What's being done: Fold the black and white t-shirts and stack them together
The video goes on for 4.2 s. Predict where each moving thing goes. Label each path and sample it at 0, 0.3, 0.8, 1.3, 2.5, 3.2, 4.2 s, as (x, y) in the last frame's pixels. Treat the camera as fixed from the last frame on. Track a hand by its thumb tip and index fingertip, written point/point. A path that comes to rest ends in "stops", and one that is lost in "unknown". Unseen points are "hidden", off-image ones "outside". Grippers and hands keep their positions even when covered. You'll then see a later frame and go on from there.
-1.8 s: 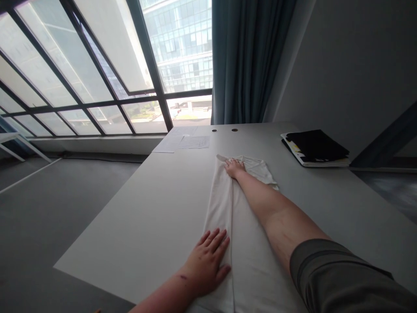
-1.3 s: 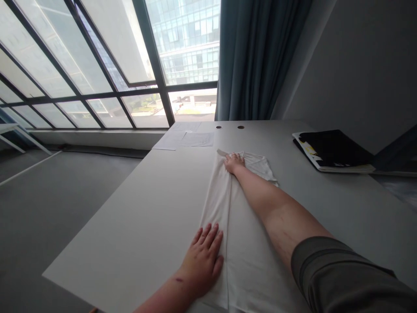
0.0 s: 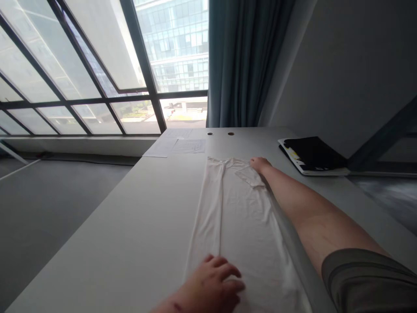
white t-shirt: (238, 222) (238, 220) (234, 219) (222, 222) (223, 222) (224, 234) (227, 223)
left hand: (236, 301)/(242, 287) outside outside outside/(227, 312) outside/(233, 272) (178, 292)/(200, 283) (207, 229)/(205, 229)
right hand: (248, 161)/(248, 162) (255, 166)/(252, 165) (252, 162)/(248, 161) (224, 161)/(223, 157) (243, 307)/(232, 266) (258, 302)/(243, 300) (250, 232)/(252, 233)

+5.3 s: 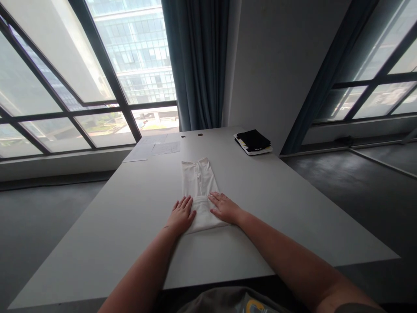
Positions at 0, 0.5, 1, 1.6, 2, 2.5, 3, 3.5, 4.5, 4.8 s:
white t-shirt: (201, 195) (205, 212) (206, 219) (206, 214) (207, 219) (207, 220) (208, 221) (207, 219) (207, 214) (205, 213)
left hand: (194, 211)/(194, 199) (190, 213)/(191, 201) (189, 175)/(189, 171) (185, 185)/(183, 181) (183, 206)/(189, 205) (176, 199)/(181, 196) (182, 189)/(186, 187) (180, 184)/(183, 183) (189, 205)/(188, 192) (192, 251)/(199, 235)
right hand: (212, 210)/(208, 197) (215, 208)/(211, 197) (207, 169)/(205, 167) (213, 177)/(212, 177) (219, 197)/(214, 198) (225, 195)/(218, 196) (216, 182)/(213, 182) (218, 178)/(214, 177) (210, 189)/(208, 180) (223, 243)/(210, 227)

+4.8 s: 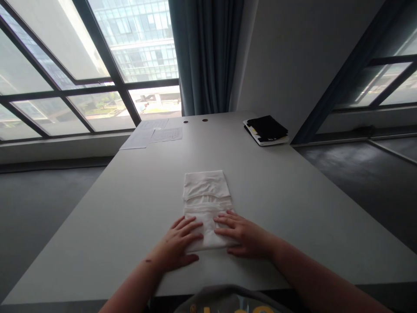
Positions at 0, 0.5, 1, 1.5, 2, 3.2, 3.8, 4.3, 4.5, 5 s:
white t-shirt: (208, 209) (208, 208) (212, 210) (212, 203) stops
left hand: (194, 253)/(201, 236) (184, 241)/(196, 235) (188, 194)/(193, 198) (191, 190)/(189, 187) (200, 200)/(196, 187) (199, 194)/(196, 183) (171, 185)/(166, 178) (173, 186)/(168, 178) (173, 187)/(169, 180) (192, 191)/(191, 188)
right hand: (228, 246)/(214, 228) (232, 233)/(227, 230) (230, 193)/(228, 199) (229, 189)/(230, 182) (220, 193)/(223, 182) (226, 194)/(227, 183) (255, 182)/(259, 174) (255, 181)/(258, 175) (254, 182)/(254, 180) (226, 191)/(229, 186)

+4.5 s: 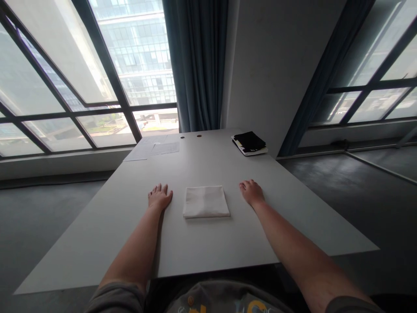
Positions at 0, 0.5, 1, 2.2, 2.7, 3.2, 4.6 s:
white t-shirt: (206, 202) (205, 205) (207, 205) (215, 129) hidden hidden (250, 138)
left hand: (171, 192)/(167, 187) (187, 194)/(186, 192) (188, 199)/(189, 189) (186, 193)/(187, 190) stops
right hand: (240, 185)/(241, 185) (216, 194)/(219, 190) (220, 191)/(223, 181) (222, 123)/(221, 119) unknown

